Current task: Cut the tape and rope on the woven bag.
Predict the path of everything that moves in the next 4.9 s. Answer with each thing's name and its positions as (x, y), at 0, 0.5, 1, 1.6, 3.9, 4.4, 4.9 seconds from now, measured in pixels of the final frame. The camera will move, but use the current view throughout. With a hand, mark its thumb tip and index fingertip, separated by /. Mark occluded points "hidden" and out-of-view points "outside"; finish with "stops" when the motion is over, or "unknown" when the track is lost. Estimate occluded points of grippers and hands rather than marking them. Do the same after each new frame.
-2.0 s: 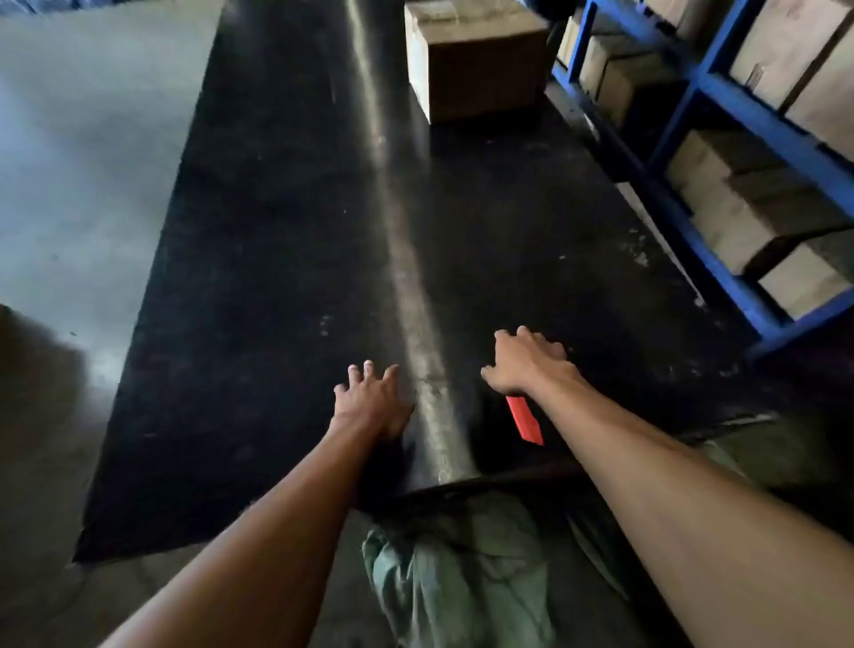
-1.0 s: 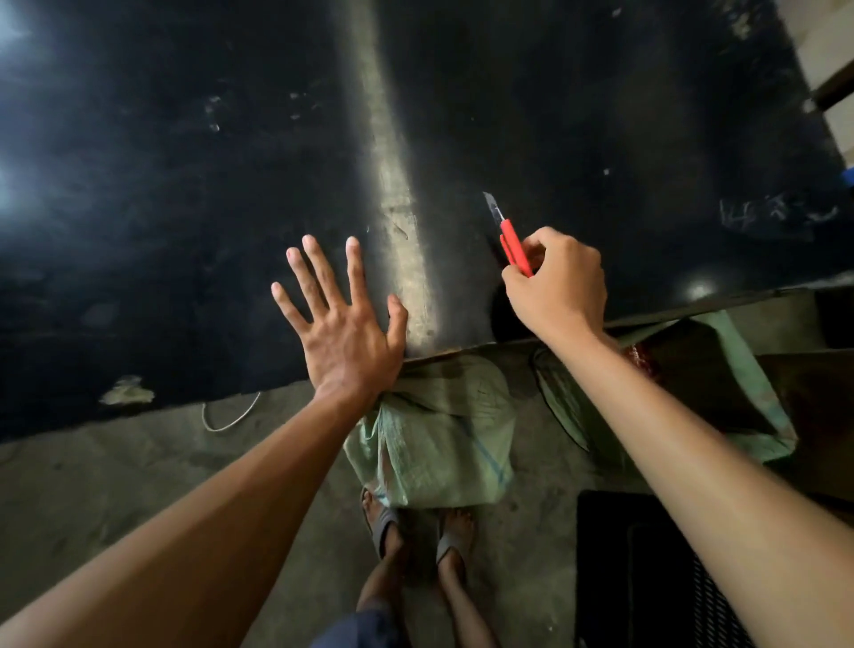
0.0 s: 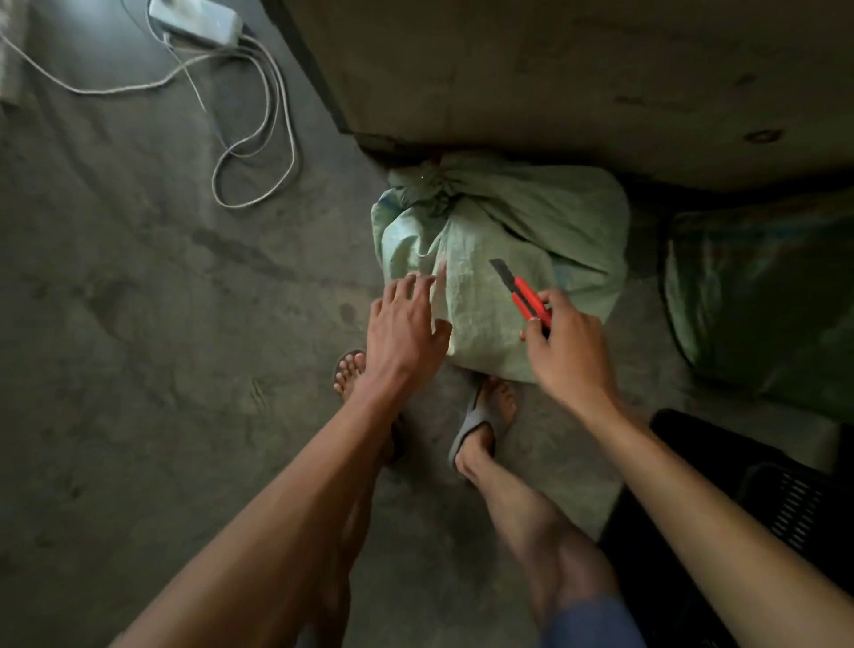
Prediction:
red utility knife: (528, 302) (512, 194) (533, 206) (552, 226) (512, 280) (515, 288) (517, 297)
green woven bag with stripes: (500, 261) (500, 261) (510, 267) (503, 279) (458, 265) (467, 269) (471, 269)
left hand: (445, 319)/(431, 272) (441, 184)/(436, 208) (471, 163)/(464, 170) (498, 170)/(493, 152) (451, 151)/(462, 154) (459, 158)/(475, 168) (464, 167)/(466, 158)
right hand: (531, 313)/(529, 301) (512, 206)/(513, 193) (530, 204)/(539, 197) (563, 186)/(555, 218) (508, 260)/(511, 206) unknown

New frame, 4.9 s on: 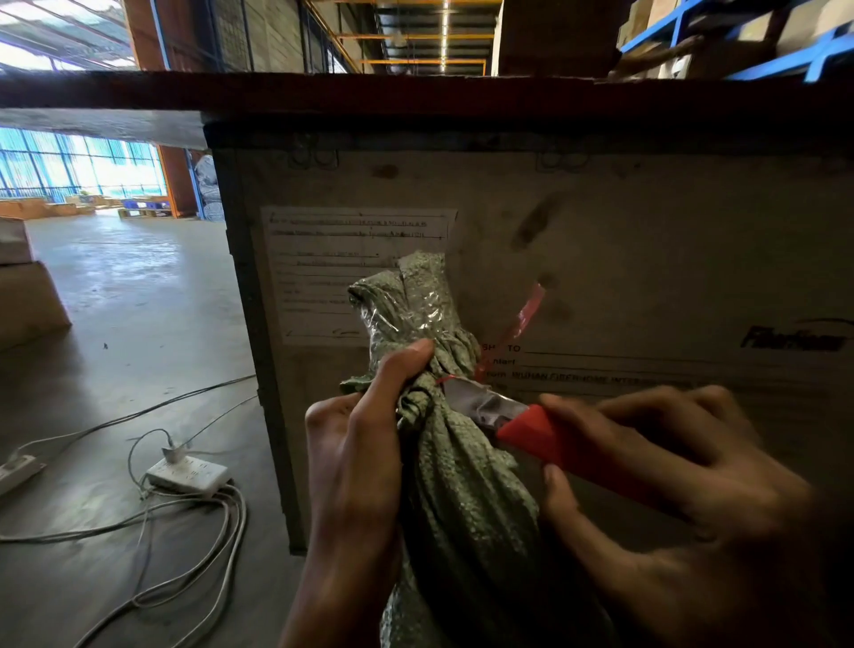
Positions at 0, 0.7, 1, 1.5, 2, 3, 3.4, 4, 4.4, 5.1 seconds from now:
red utility knife: (554, 438) (558, 423) (655, 377) (643, 362) (593, 372) (559, 396) (565, 392) (574, 390) (532, 460) (703, 399)
green woven bag with stripes: (464, 521) (484, 500) (544, 540) (540, 520) (503, 513) (497, 509) (509, 505) (520, 508) (469, 517) (537, 559)
left hand: (431, 346)/(436, 409) (458, 361)/(475, 441) (542, 401)/(541, 468) (489, 369)/(542, 395) (493, 378)/(491, 380) (450, 365)/(469, 377) (462, 367)/(479, 370) (488, 377)/(487, 384) (408, 358)/(422, 389) (508, 390)/(545, 415)
right hand: (548, 420)/(558, 345) (559, 443)/(571, 388) (643, 380)/(662, 325) (660, 390)/(630, 363) (602, 408)/(575, 376) (568, 411)/(537, 426) (574, 413)/(544, 424) (575, 400)/(551, 413) (548, 417)/(514, 429) (628, 433)/(613, 391)

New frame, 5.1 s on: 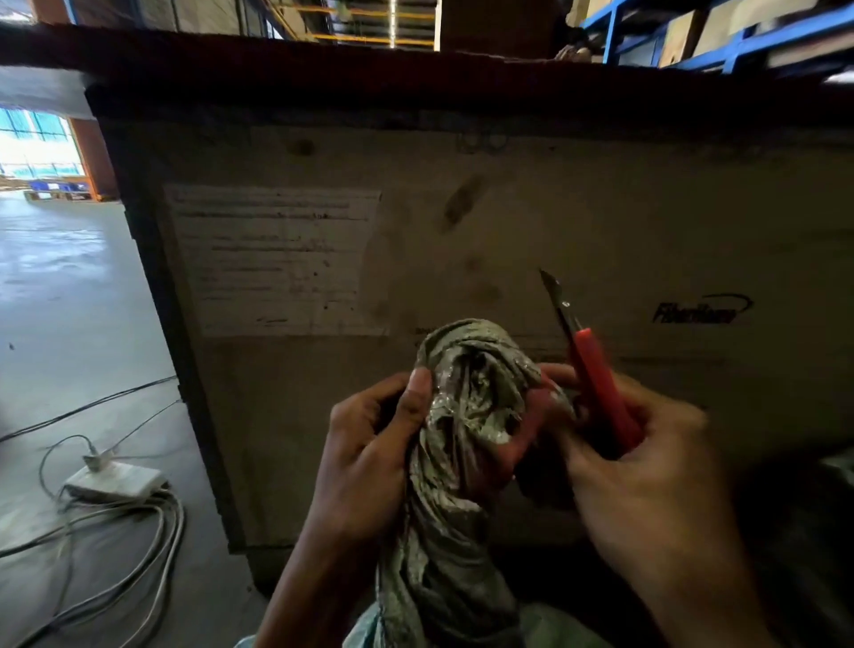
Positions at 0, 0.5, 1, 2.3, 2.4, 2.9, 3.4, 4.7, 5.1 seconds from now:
red utility knife: (594, 370) (627, 390) (592, 387) (501, 418) (490, 427) (590, 389) (616, 387) (526, 406) (526, 410)
green woven bag with stripes: (447, 534) (522, 583) (476, 583) (440, 539) (432, 540) (440, 542) (499, 566) (462, 546) (465, 547)
left hand: (423, 372)/(463, 395) (500, 442)/(492, 409) (462, 388)/(420, 373) (367, 355)/(415, 374) (350, 355)/(398, 375) (331, 343)/(383, 354) (510, 421)/(508, 398) (394, 354)/(427, 362) (407, 360)/(426, 366)
right hand: (524, 407)/(520, 367) (566, 411)/(568, 388) (550, 399)/(551, 383) (494, 431)/(464, 381) (478, 437)/(453, 391) (568, 425)/(526, 364) (545, 413)/(536, 393) (519, 425)/(503, 394) (516, 428)/(495, 402)

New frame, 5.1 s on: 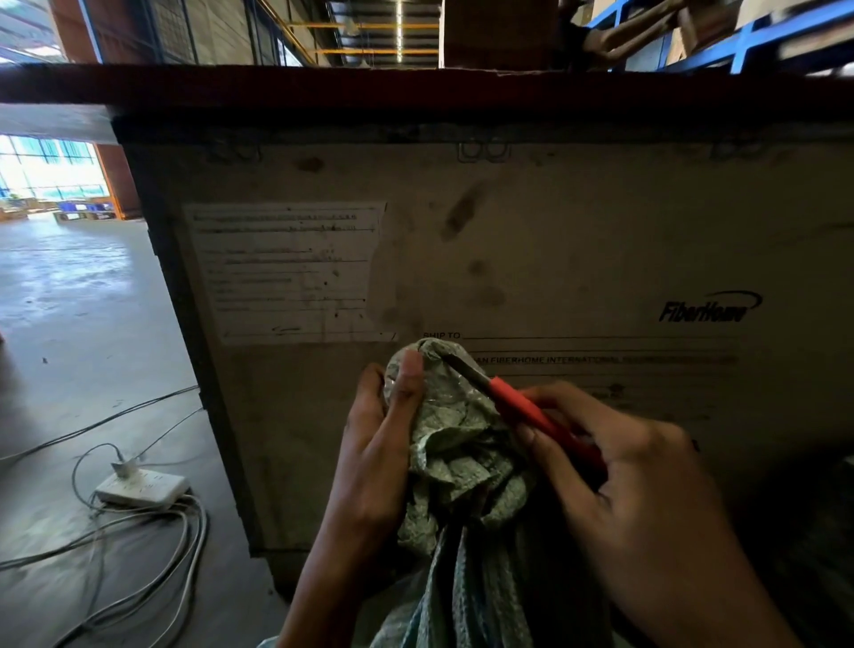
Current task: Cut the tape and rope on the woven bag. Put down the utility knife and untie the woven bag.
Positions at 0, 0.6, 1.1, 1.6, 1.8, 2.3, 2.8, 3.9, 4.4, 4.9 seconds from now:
red utility knife: (524, 408) (509, 483) (641, 429) (664, 412) (679, 419) (662, 459) (588, 446) outside outside outside
green woven bag with stripes: (470, 541) (445, 537) (476, 553) (536, 584) (542, 597) (558, 637) (506, 593) outside outside outside
left hand: (410, 362)/(431, 368) (346, 348)/(362, 363) (385, 356)/(434, 392) (536, 447)/(526, 406) (543, 460)/(548, 429) (503, 506)/(508, 430) (471, 398)/(530, 433) (577, 579)/(598, 567) outside/(694, 606) outside/(647, 546)
right hand: (514, 424)/(496, 401) (487, 483)/(469, 433) (606, 431)/(559, 403) (567, 422)/(566, 455) (581, 444)/(587, 480) (583, 451)/(571, 487) (536, 434)/(541, 475) outside outside outside

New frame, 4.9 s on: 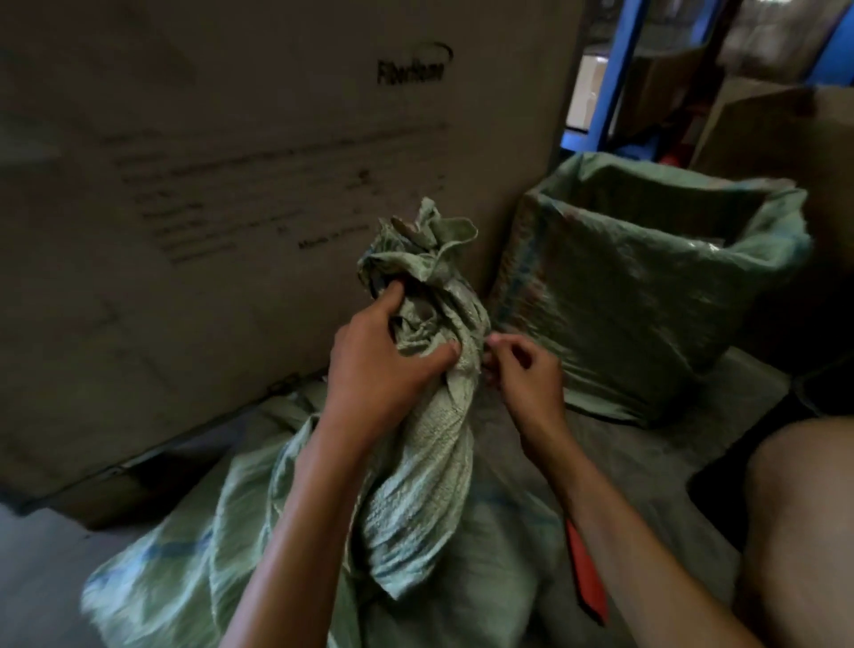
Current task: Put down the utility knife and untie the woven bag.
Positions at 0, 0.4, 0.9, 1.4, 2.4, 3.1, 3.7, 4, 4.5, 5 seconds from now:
green woven bag with stripes: (394, 508) (379, 412) (360, 383) (362, 372) (345, 396) (335, 382) (334, 392) (346, 423) (344, 438) (353, 446)
left hand: (459, 342)/(402, 274) (407, 276)/(346, 174) (304, 234)/(268, 237) (331, 242)/(296, 185) (280, 301)/(301, 284) (216, 281)/(204, 279) (172, 283)/(160, 278) (179, 316)/(159, 310) (285, 304)/(237, 301) (250, 330)/(218, 314)
right hand: (492, 335)/(478, 345) (426, 190)/(426, 203) (425, 189)/(414, 213) (404, 222)/(418, 185) (456, 232)/(428, 249) (398, 246)/(392, 241) (421, 260)/(416, 253) (444, 277)/(457, 270) (409, 270)/(414, 288) (437, 304)/(434, 297)

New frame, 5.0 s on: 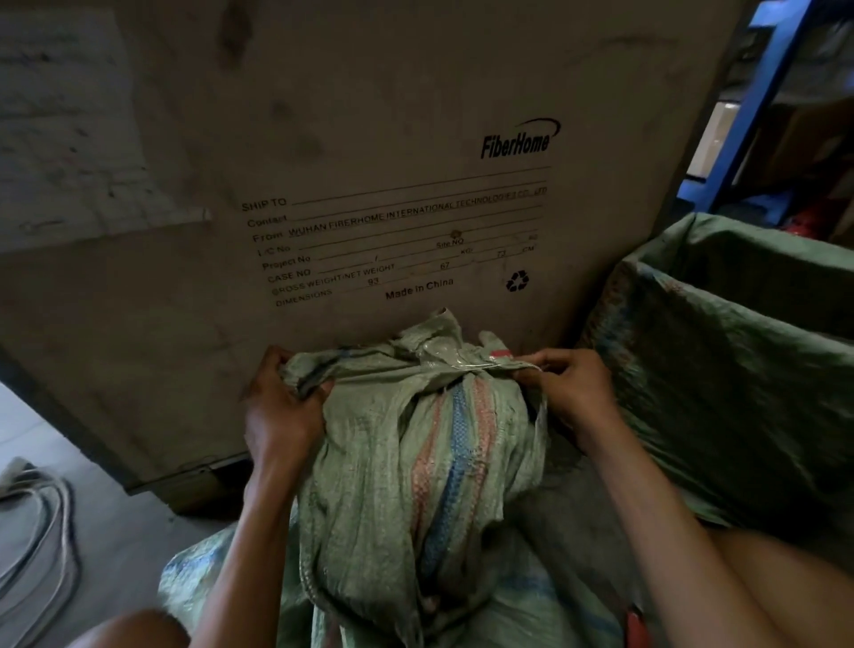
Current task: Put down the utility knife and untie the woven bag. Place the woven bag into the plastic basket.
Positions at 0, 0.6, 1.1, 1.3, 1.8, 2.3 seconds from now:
green woven bag with stripes: (407, 508) (402, 490) (429, 509) (406, 463) (477, 233) hidden
left hand: (332, 375)/(307, 359) (285, 340)/(311, 335) (437, 406)/(387, 400) (470, 406)/(390, 384) (289, 209)/(306, 202) unknown
right hand: (510, 374)/(509, 366) (558, 316)/(551, 330) (460, 405)/(455, 412) (500, 399)/(496, 389) (678, 251)/(631, 292) unknown

